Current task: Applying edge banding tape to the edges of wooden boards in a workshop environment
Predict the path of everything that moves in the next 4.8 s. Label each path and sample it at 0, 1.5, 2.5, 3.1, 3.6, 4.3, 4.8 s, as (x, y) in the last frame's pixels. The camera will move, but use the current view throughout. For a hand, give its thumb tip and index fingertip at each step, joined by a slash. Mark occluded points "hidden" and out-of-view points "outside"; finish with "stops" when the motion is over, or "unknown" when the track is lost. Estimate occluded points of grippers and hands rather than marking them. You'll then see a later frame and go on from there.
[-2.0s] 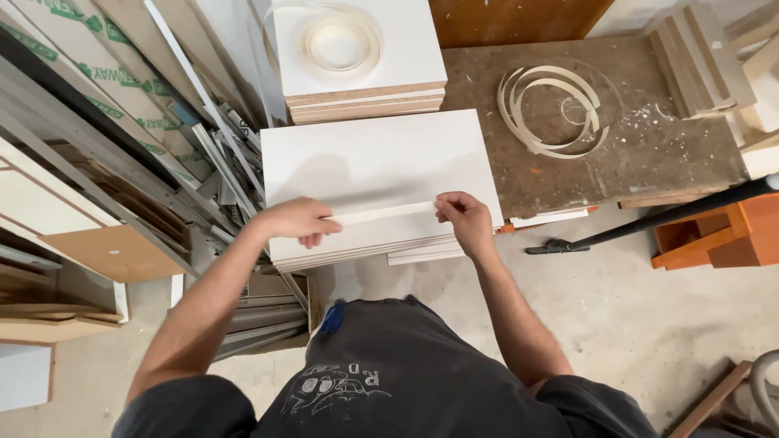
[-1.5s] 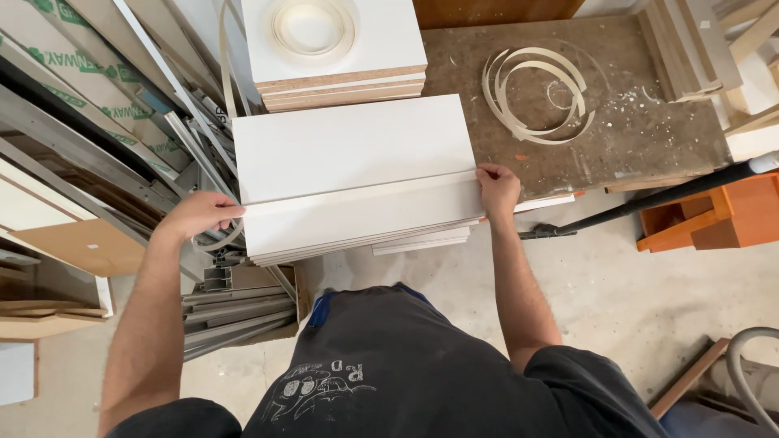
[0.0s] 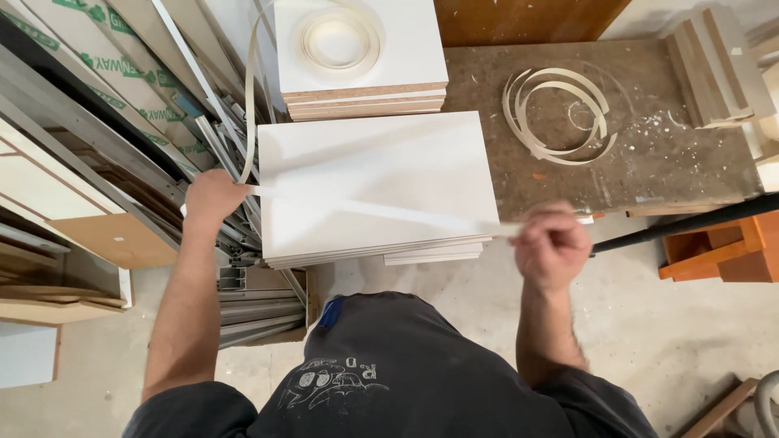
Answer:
cut edge banding strip: (387, 213) (530, 70) stops
cut edge banding strip: hidden (368, 185) (375, 151) (376, 138) (354, 272) (544, 73) (531, 76)
left hand: (243, 182)/(234, 202) (296, 204)/(275, 211) (256, 151)/(253, 159) (248, 149)/(236, 166) (227, 142)/(226, 156) (158, 25)/outside unknown
right hand: (526, 227)/(531, 226) (462, 179)/(460, 179) (488, 138)/(489, 139) (498, 127)/(495, 129) (454, 266)/(449, 266) (527, 141)/(538, 131) (473, 174)/(480, 166)

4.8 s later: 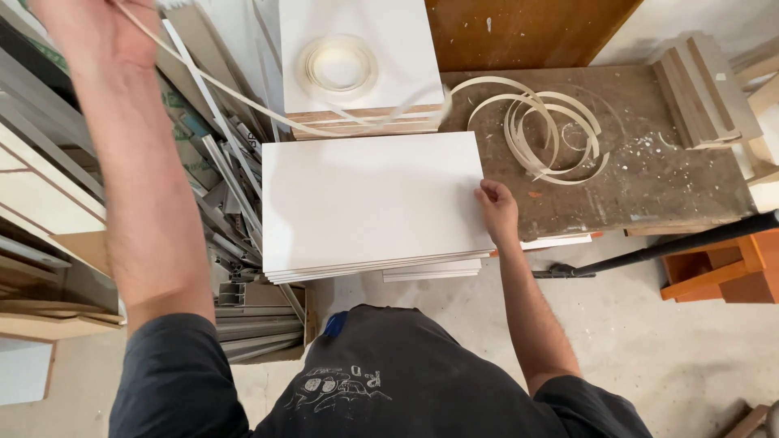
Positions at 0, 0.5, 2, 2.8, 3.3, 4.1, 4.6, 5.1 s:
roll of cream edge banding tape: (342, 69) (340, 72) (322, 61) (351, 69) stops
cut edge banding strip: hidden hidden hidden (383, 221) (384, 213) (383, 213) (392, 202) (402, 330)
right hand: (476, 192)/(483, 184) (388, 184)/(383, 188) (295, 333)/(274, 323) (466, 213)/(471, 205) (500, 202)/(503, 197) (500, 200)/(504, 196) (512, 194)/(516, 187) (548, 267)/(543, 285)

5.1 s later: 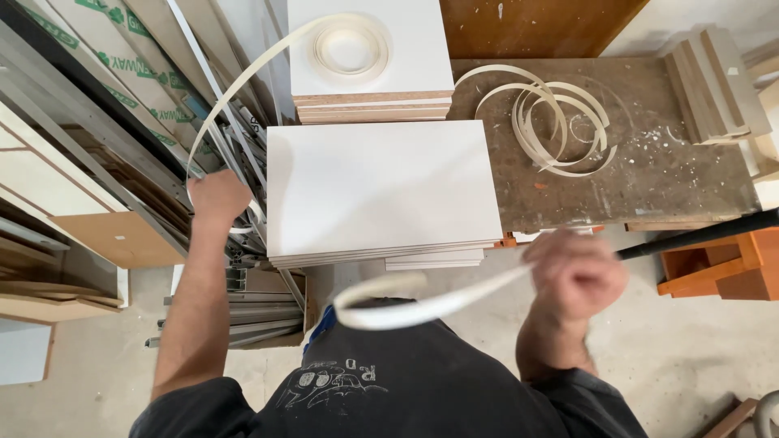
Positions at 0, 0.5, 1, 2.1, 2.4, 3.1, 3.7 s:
cut edge banding strip: (402, 314) (577, 99) (566, 125) stops
cut edge banding strip: hidden hidden hidden (384, 190) (383, 186) (379, 189) (369, 207)
left hand: (227, 192)/(234, 203) (235, 188)/(258, 180) (407, 240)/(411, 222) (267, 194)/(263, 205) (271, 190)/(263, 200) (264, 192)/(259, 204) (257, 170)/(232, 178)
right hand: (552, 254)/(547, 271) (606, 119)/(610, 112) (365, 230)/(366, 210) (502, 180)/(499, 185) (496, 178)/(499, 177) (495, 177)/(497, 181) (475, 218)/(483, 229)

